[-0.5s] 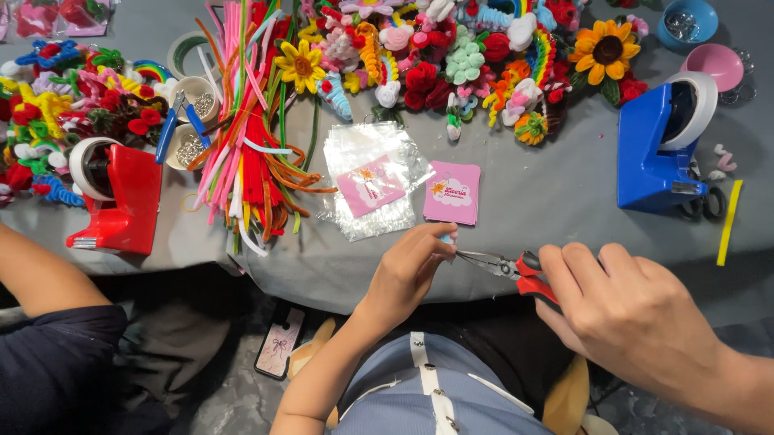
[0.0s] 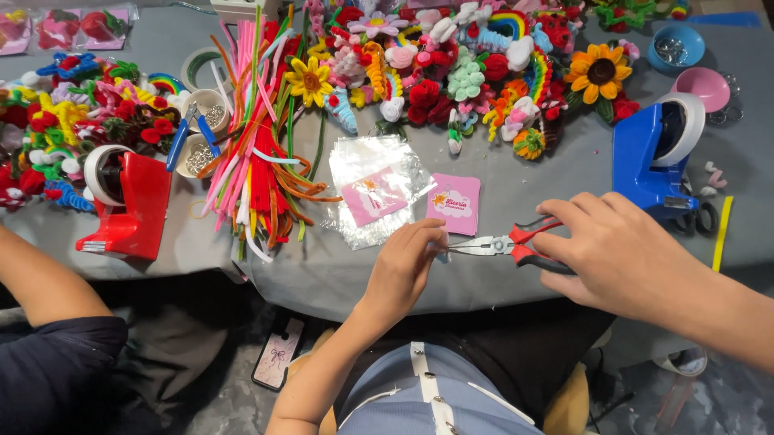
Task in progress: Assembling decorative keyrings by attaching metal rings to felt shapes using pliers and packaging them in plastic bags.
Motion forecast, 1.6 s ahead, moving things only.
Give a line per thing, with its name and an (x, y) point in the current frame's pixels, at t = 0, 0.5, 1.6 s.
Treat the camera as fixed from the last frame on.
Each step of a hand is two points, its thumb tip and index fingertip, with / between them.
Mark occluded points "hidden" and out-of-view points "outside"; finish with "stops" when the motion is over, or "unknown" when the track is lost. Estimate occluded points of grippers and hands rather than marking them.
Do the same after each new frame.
red and black needle-nose pliers: (510, 245) (514, 242) (573, 204)
left hand: (428, 245)/(442, 244) (418, 237)/(439, 239) (421, 229)/(422, 226)
right hand: (543, 270)/(547, 246) (511, 279)/(545, 243) (567, 225)/(597, 217)

